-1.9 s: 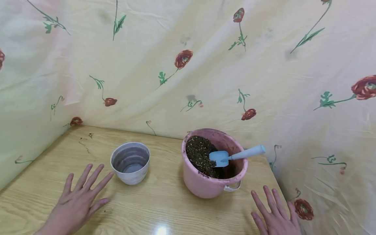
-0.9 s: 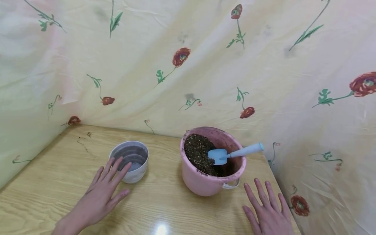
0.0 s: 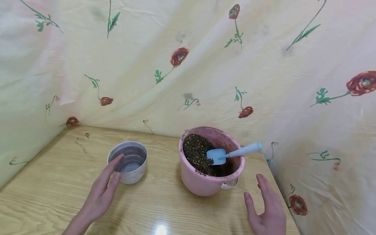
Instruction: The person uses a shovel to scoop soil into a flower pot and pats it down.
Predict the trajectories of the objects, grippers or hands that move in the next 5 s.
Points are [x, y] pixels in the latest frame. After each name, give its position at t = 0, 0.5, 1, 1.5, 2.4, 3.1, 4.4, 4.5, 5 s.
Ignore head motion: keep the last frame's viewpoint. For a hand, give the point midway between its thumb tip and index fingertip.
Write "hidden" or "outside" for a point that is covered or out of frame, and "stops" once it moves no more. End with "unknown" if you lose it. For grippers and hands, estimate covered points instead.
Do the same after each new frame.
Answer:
light blue plastic shovel: [230, 154] [230, 154] [230, 154] [230, 154] [230, 154] [230, 154] [228, 158] [228, 159] [227, 162]
left hand: [126, 165] [127, 161] [143, 156] [158, 150] [187, 146] [189, 147] stops
right hand: [258, 184] [271, 179] [272, 169] [269, 154] [258, 145] [256, 145] [244, 155] [243, 157] [237, 164]

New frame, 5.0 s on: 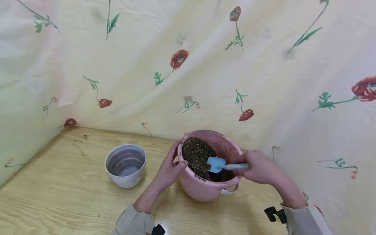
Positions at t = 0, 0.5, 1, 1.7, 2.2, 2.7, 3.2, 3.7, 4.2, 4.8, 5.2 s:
light blue plastic shovel: [227, 166] [227, 165] [225, 166] [225, 167] [225, 167] [224, 166] [221, 165] [220, 165] [217, 164] stops
right hand: [238, 169] [238, 168] [237, 168] [236, 169] [233, 169] [232, 169] [229, 168] [230, 168] [226, 166] stops

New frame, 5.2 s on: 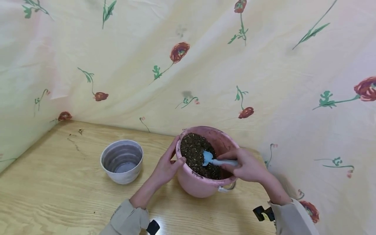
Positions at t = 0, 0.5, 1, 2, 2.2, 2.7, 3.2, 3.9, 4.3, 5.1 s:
light blue plastic shovel: [216, 161] [220, 161] [221, 157] [223, 155] [222, 155] [220, 157] [210, 155] [195, 155] [184, 156] [167, 158]
left hand: [188, 146] [188, 146] [188, 146] [188, 146] [188, 146] [183, 147] [172, 145] [159, 147] [150, 147] [131, 146]
right hand: [225, 164] [230, 164] [233, 161] [234, 162] [234, 162] [231, 165] [222, 163] [208, 164] [197, 165] [180, 168]

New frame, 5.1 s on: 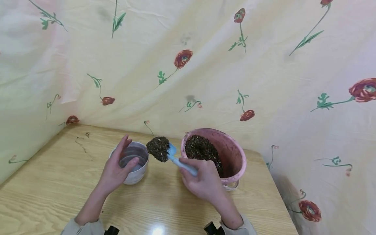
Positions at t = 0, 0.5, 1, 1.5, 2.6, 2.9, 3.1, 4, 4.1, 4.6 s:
light blue plastic shovel: [173, 157] [164, 160] [156, 161] [145, 160] [138, 161] [138, 161] [137, 161] [137, 155] [136, 156] [137, 153]
left hand: [138, 146] [127, 143] [119, 143] [117, 145] [120, 148] stops
right hand: [185, 167] [176, 168] [166, 168] [155, 164] [148, 164] [148, 165] [152, 169] [152, 168] [153, 168] [154, 164]

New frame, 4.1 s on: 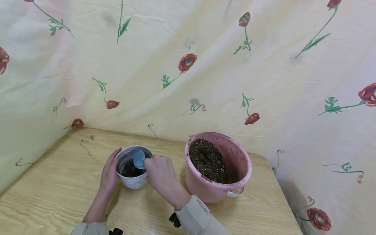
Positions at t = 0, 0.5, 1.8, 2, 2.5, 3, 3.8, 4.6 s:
light blue plastic shovel: [140, 160] [141, 157] [174, 156] [186, 158] [209, 159] [231, 166] [240, 172] [230, 175]
left hand: [124, 152] [122, 151] [122, 146] [129, 148] [150, 147] [176, 147] [196, 143] [196, 143]
right hand: [156, 171] [158, 167] [194, 166] [205, 167] [231, 168] [251, 172] [261, 173] [250, 179]

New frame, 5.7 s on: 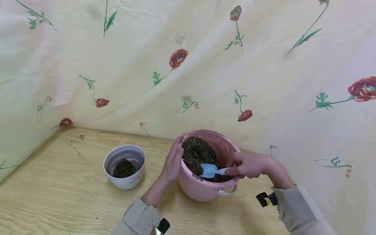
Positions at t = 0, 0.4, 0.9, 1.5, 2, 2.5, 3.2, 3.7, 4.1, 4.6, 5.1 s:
light blue plastic shovel: [217, 171] [216, 170] [213, 166] [213, 165] [211, 164] [208, 163] [213, 163] [217, 162] stops
right hand: [235, 177] [232, 174] [226, 169] [225, 169] [222, 169] [218, 167] [224, 167] [229, 167] stops

